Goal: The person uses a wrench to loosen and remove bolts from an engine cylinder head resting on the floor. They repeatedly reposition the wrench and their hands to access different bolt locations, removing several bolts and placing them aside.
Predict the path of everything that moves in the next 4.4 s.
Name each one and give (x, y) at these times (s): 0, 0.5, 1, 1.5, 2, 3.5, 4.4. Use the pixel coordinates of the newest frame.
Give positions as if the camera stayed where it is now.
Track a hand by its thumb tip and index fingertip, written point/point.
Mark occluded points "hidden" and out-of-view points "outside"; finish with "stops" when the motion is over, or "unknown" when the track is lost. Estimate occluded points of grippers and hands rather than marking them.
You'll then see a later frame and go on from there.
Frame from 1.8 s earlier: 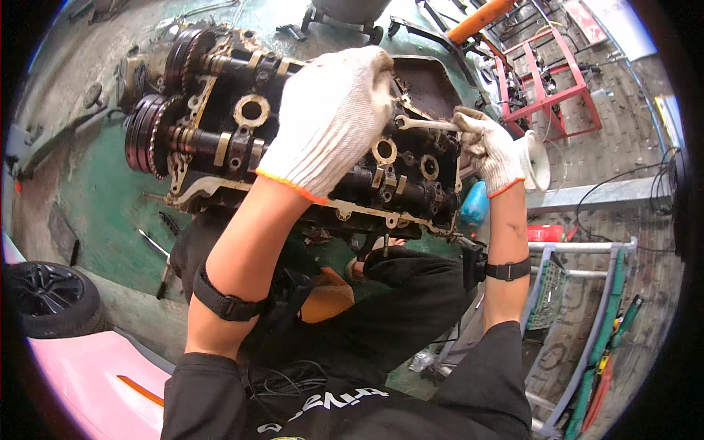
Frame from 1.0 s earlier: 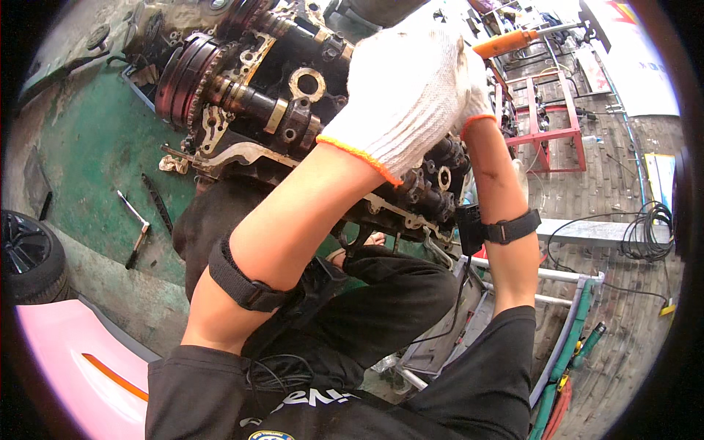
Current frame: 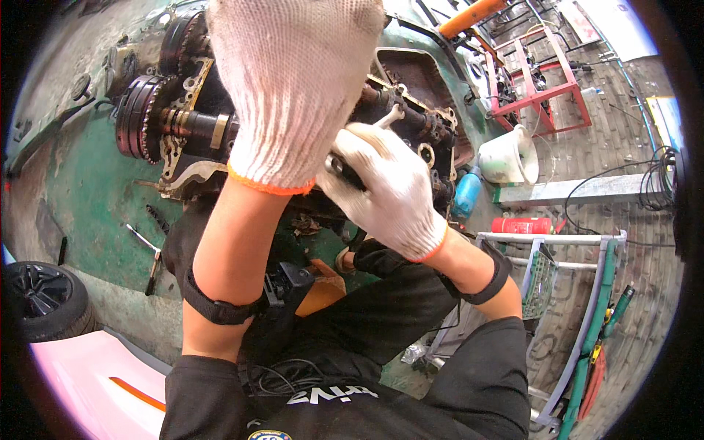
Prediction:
silver combination wrench: (372, 132) (422, 158) (448, 120) hidden hidden hidden (451, 141)
right hand: (323, 174)/(332, 135) (420, 195)/(424, 175) (469, 123)/(465, 114) (403, 34)/(409, 22) (346, 142)/(342, 110) (373, 61)/(372, 37) (490, 143)/(466, 142)

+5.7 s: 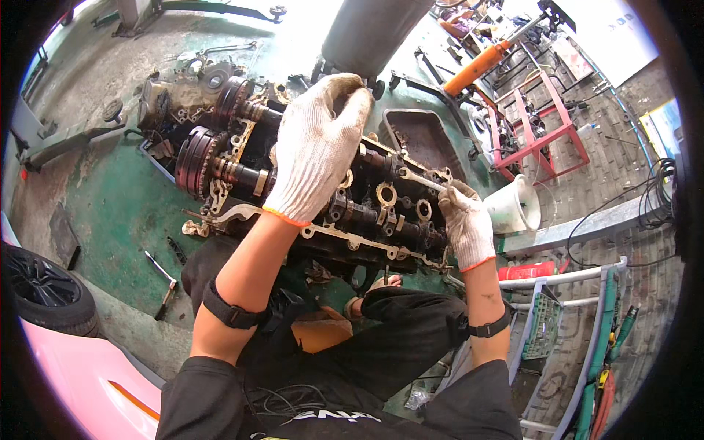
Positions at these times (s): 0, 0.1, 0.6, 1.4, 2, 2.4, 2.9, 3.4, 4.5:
silver combination wrench: (436, 187) (437, 190) (434, 192) (346, 133) (430, 201) (435, 186) (428, 186) (420, 188) (429, 190)
left hand: (363, 92)/(355, 85) (362, 91)/(355, 84) (365, 93)/(357, 87) (324, 65)/(318, 56) (334, 71)/(331, 64) (334, 74)/(335, 68) (330, 70)/(326, 58) (337, 77)/(340, 71) (372, 142)/(365, 138)
right hand: (453, 190)/(452, 182) (454, 190)/(454, 183) (453, 194)/(450, 189) (348, 152)/(350, 143) (442, 224)/(448, 205) (465, 185)/(455, 179) (380, 124)/(379, 115) (431, 212)/(430, 196) (461, 195)/(448, 182)

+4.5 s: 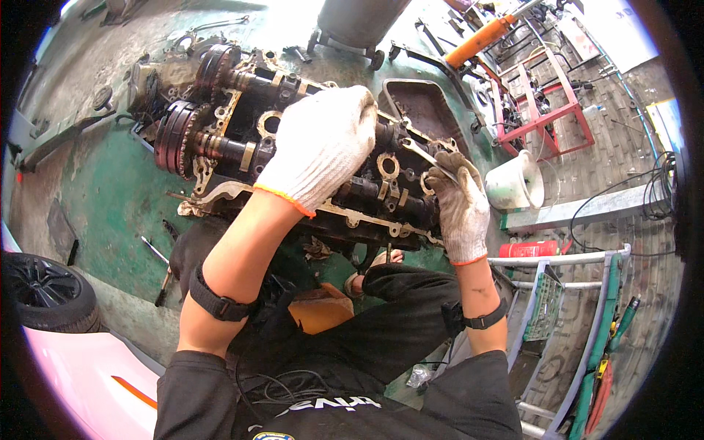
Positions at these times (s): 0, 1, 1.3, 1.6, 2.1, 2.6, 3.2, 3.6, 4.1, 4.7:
silver combination wrench: (433, 162) (436, 129) (382, 114) (406, 155) (434, 138) (381, 94) (437, 153) (436, 158) (435, 165) (439, 151)
left hand: (371, 109)/(364, 105) (382, 116)/(363, 111) (372, 68)/(364, 68) (340, 40)/(333, 37) (357, 51)/(353, 53) (353, 44)/(348, 46) (365, 50)/(360, 47) (373, 56)/(366, 54) (377, 61)/(372, 63) (376, 59)/(372, 62)
right hand: (468, 169)/(453, 154) (448, 111)/(442, 115) (375, 90)/(379, 91) (396, 175)/(397, 167) (446, 119)/(434, 128) (371, 109)/(374, 109) (463, 158)/(454, 149) (457, 167)/(451, 157) (465, 173)/(444, 163) (460, 149)/(447, 146)

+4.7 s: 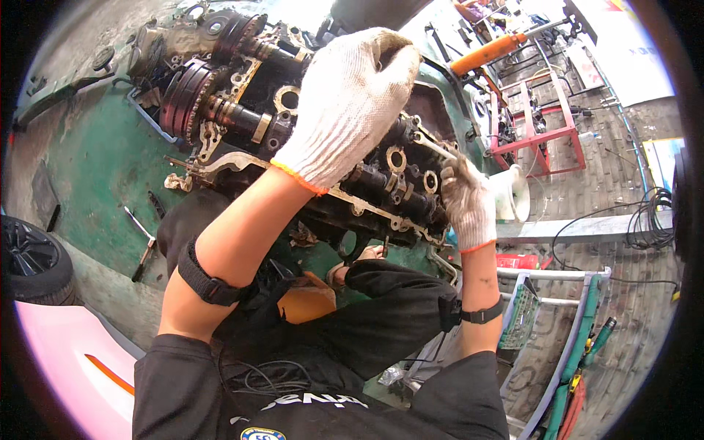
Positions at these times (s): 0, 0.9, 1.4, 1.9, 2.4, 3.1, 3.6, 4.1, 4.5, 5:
silver combination wrench: (443, 153) (465, 157) (469, 179) (464, 191) (458, 190) (455, 196) stops
left hand: (413, 52)/(404, 55) (397, 89)/(395, 70) (399, 137)/(405, 122) (408, 134)/(399, 120) (399, 132)/(406, 124) (398, 139)/(403, 119) (405, 138)/(401, 122) (400, 139)/(404, 121) (404, 135)/(399, 117) (400, 137)/(393, 122)
right hand: (465, 153)/(451, 149) (476, 154)/(469, 153) (486, 189)/(477, 179) (481, 186)/(466, 178) (475, 188)/(463, 180) (474, 192)/(461, 185) (470, 190)/(457, 183) stops

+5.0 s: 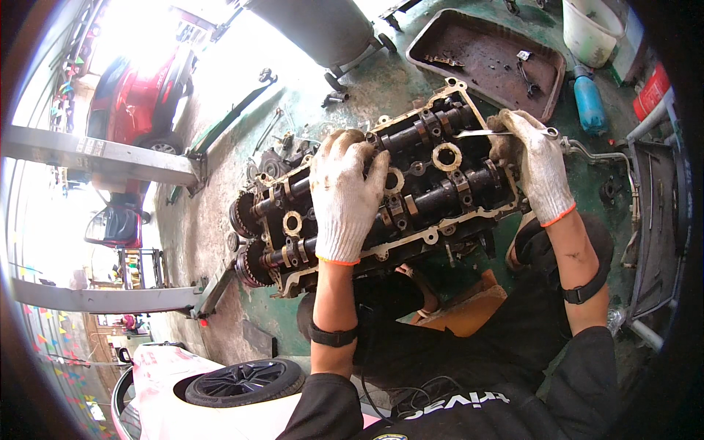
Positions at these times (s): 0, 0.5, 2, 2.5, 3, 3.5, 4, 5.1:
silver combination wrench: (502, 133) (502, 134) (509, 157) (511, 126) (479, 123) (418, 104) (419, 102) (431, 70)
left hand: (382, 157)/(368, 152) (383, 154)/(368, 154) (434, 250)/(435, 233) (353, 156)/(340, 134) (373, 127)/(371, 117) (356, 130)/(365, 109) (365, 130)/(371, 102) (324, 146)/(328, 138)
right hand: (508, 113)/(492, 120) (510, 114)/(494, 120) (507, 111)/(492, 122) (519, 112)/(499, 119) (515, 95)/(491, 91) (451, 78)/(436, 88) (435, 94)/(426, 93) (430, 58)/(433, 66)

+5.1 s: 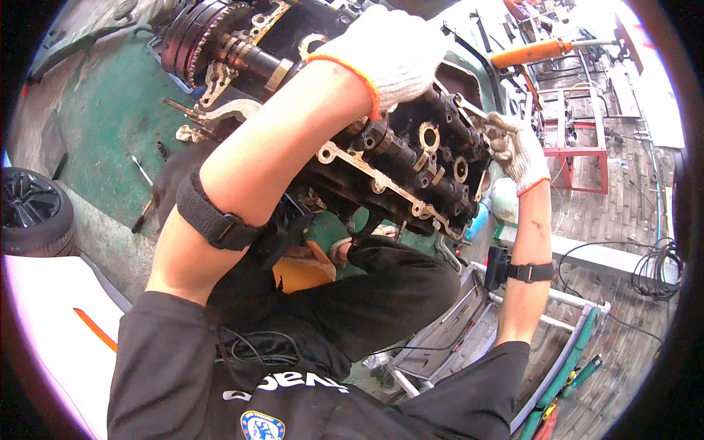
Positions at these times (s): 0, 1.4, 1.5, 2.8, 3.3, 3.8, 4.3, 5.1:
silver combination wrench: (482, 115) hidden hidden (457, 131) (465, 132) (456, 89) (433, 73) (473, 140)
left hand: (425, 57)/(420, 52) (431, 47)/(424, 47) (426, 47)/(421, 49) (313, 64)/(307, 40) (309, 71)/(306, 53) (310, 71)/(309, 53) (306, 68)/(301, 50) (310, 70)/(309, 48)
right hand: (493, 113)/(486, 116) (418, 22)/(416, 10) (422, 24)/(421, 10) (422, 144)/(438, 134) (474, 149)/(476, 140) (481, 69)/(473, 72) (453, 19)/(452, 11) (470, 176)/(478, 157)

